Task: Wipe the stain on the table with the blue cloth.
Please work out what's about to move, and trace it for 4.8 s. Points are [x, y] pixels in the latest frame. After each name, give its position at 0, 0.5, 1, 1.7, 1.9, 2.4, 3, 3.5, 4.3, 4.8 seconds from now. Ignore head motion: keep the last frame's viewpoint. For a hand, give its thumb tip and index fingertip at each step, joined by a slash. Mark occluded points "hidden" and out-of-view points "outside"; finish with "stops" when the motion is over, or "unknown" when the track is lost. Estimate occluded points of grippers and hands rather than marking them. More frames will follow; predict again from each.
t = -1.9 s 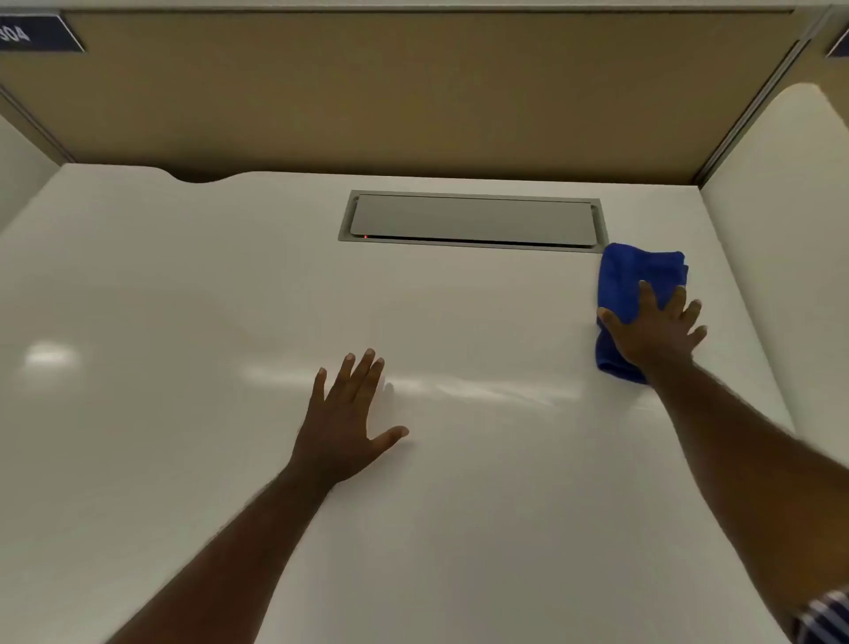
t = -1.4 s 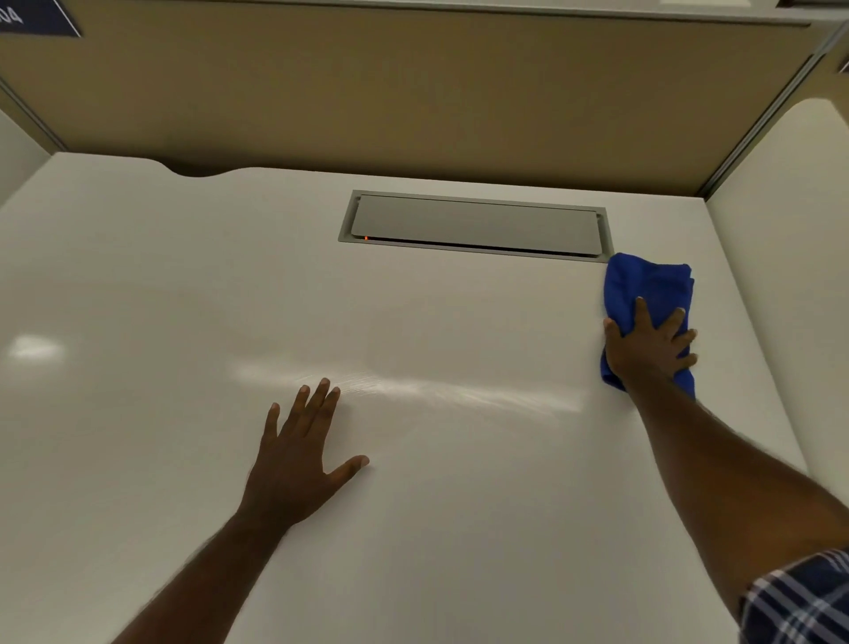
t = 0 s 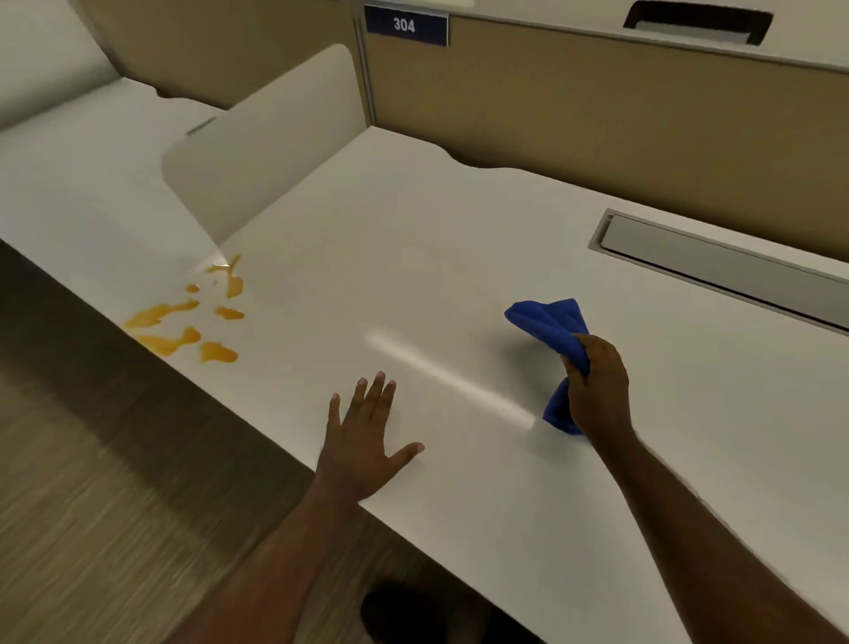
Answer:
blue cloth: [560, 352] [354, 363] [317, 394] [268, 361] [264, 374] [237, 372] [253, 364] [239, 373] [280, 309] [272, 309]
left hand: [413, 441]/[381, 384] [283, 444]/[245, 396] [261, 442]/[221, 400] [270, 446]/[222, 404] [269, 446]/[220, 403] [273, 447]/[222, 405] [273, 450]/[220, 404] [265, 452]/[215, 414] [239, 406]/[190, 386] [222, 402]/[178, 373]
right hand: [566, 355]/[560, 345] [363, 370]/[357, 357] [274, 399]/[281, 358] [230, 375]/[226, 341] [234, 387]/[223, 356] [212, 389]/[199, 360] [221, 378]/[210, 349] [210, 393]/[195, 363] [240, 317]/[250, 285] [238, 317]/[248, 285]

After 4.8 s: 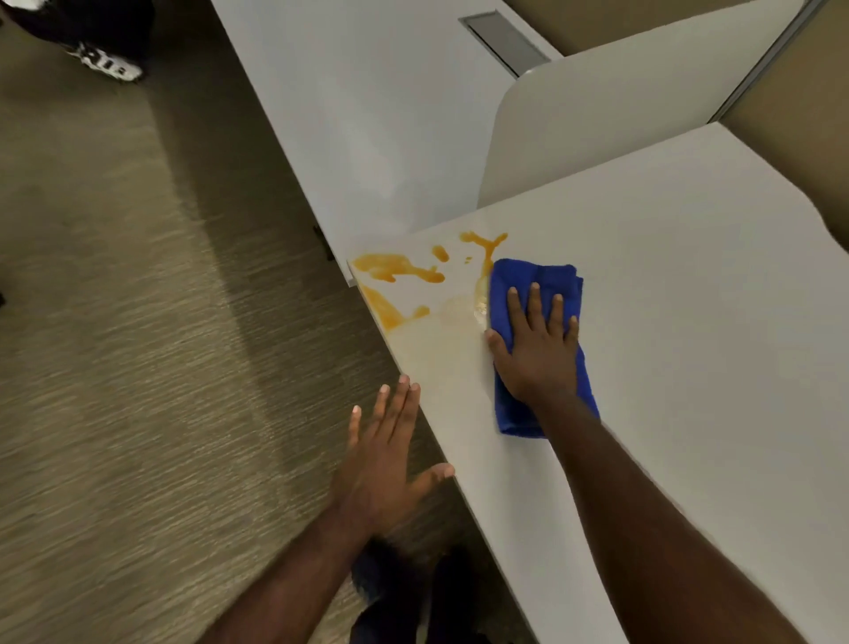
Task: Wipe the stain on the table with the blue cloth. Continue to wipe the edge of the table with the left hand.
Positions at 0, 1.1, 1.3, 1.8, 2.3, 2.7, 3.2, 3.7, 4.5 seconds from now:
blue cloth: [539, 347] [480, 274] [448, 282] [399, 304] [391, 334] [408, 332] [410, 337] [420, 364] [435, 405]
left hand: [452, 461]/[409, 381] [446, 458]/[411, 379] [446, 458]/[410, 378] [431, 444]/[403, 380] [384, 339]/[363, 311] [445, 343]/[384, 308] [433, 337]/[378, 308] [433, 355]/[379, 347] [436, 395]/[411, 389]
right hand: [493, 335]/[518, 295] [439, 268]/[452, 228] [408, 278]/[417, 235] [357, 317]/[360, 270] [388, 313]/[384, 278] [501, 338]/[509, 298] [498, 339]/[501, 304] stops

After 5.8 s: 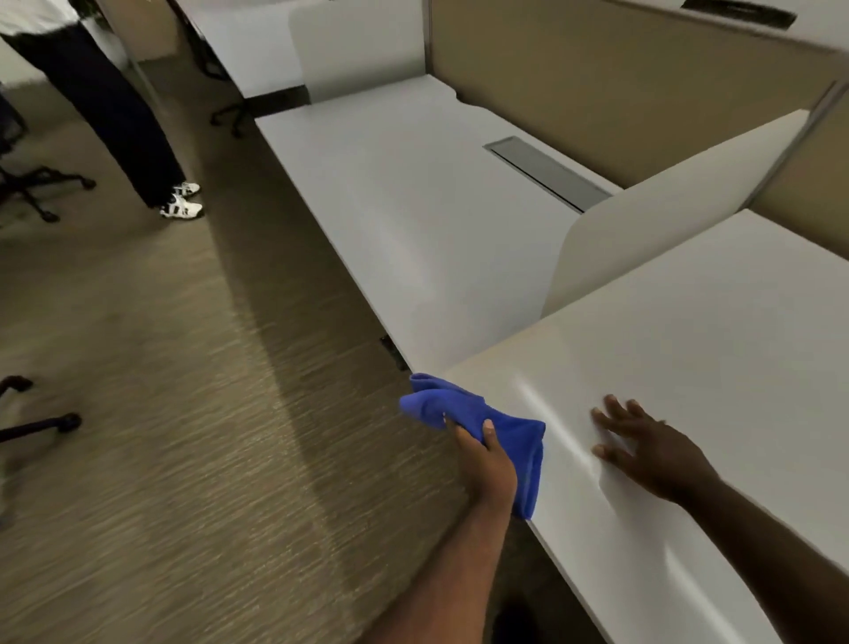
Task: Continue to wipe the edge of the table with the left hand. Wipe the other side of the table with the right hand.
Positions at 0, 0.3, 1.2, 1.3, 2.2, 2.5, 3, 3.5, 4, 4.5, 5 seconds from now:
blue cloth: [484, 428] [466, 399] [544, 384] [558, 388] [573, 382] [497, 382] [560, 374] [529, 394] [490, 391] [542, 482] outside
left hand: [477, 408]/[452, 410] [464, 386]/[442, 382] [554, 402]/[564, 373] [565, 410]/[577, 380] [451, 400]/[453, 359] [446, 404]/[448, 361] [446, 405]/[449, 361] [448, 403]/[451, 359] [450, 396]/[450, 356] [493, 443]/[490, 379] outside/[560, 541]
right hand: [596, 446]/[592, 406] [597, 445]/[592, 404] [597, 388]/[601, 371] [580, 364]/[586, 350] [534, 357]/[566, 336] [459, 371]/[482, 340] [530, 350]/[565, 332] [494, 362]/[538, 346] [445, 398]/[473, 364] [510, 515]/[522, 457] outside

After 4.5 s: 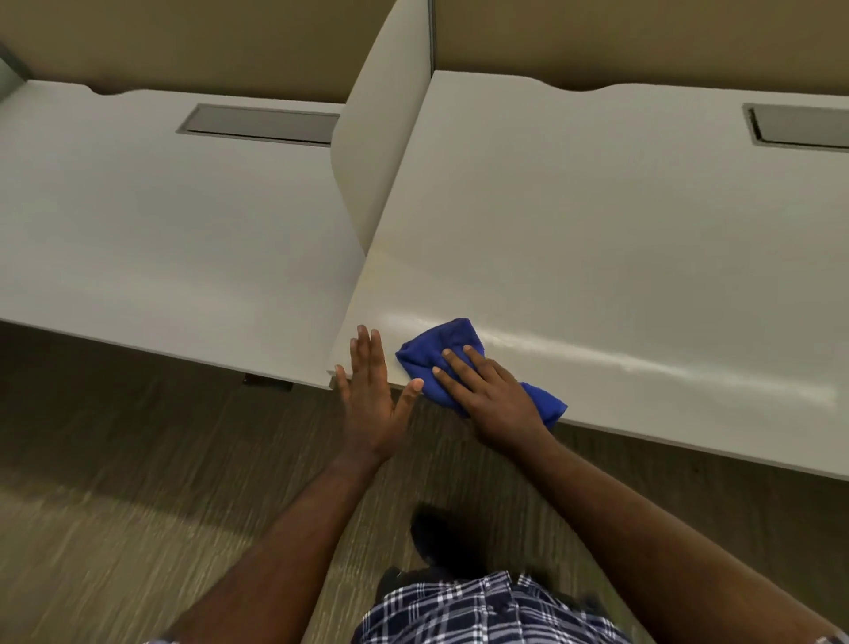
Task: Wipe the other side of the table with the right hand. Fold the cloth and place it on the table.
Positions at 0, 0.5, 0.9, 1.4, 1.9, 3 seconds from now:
blue cloth: [464, 370] [636, 443] [836, 488] outside outside outside
left hand: [415, 376]/[372, 333] [559, 462]/[507, 396] [733, 497]/[693, 417] outside outside outside
right hand: [463, 412]/[439, 367] [647, 513]/[640, 452] [837, 546]/outside outside outside outside

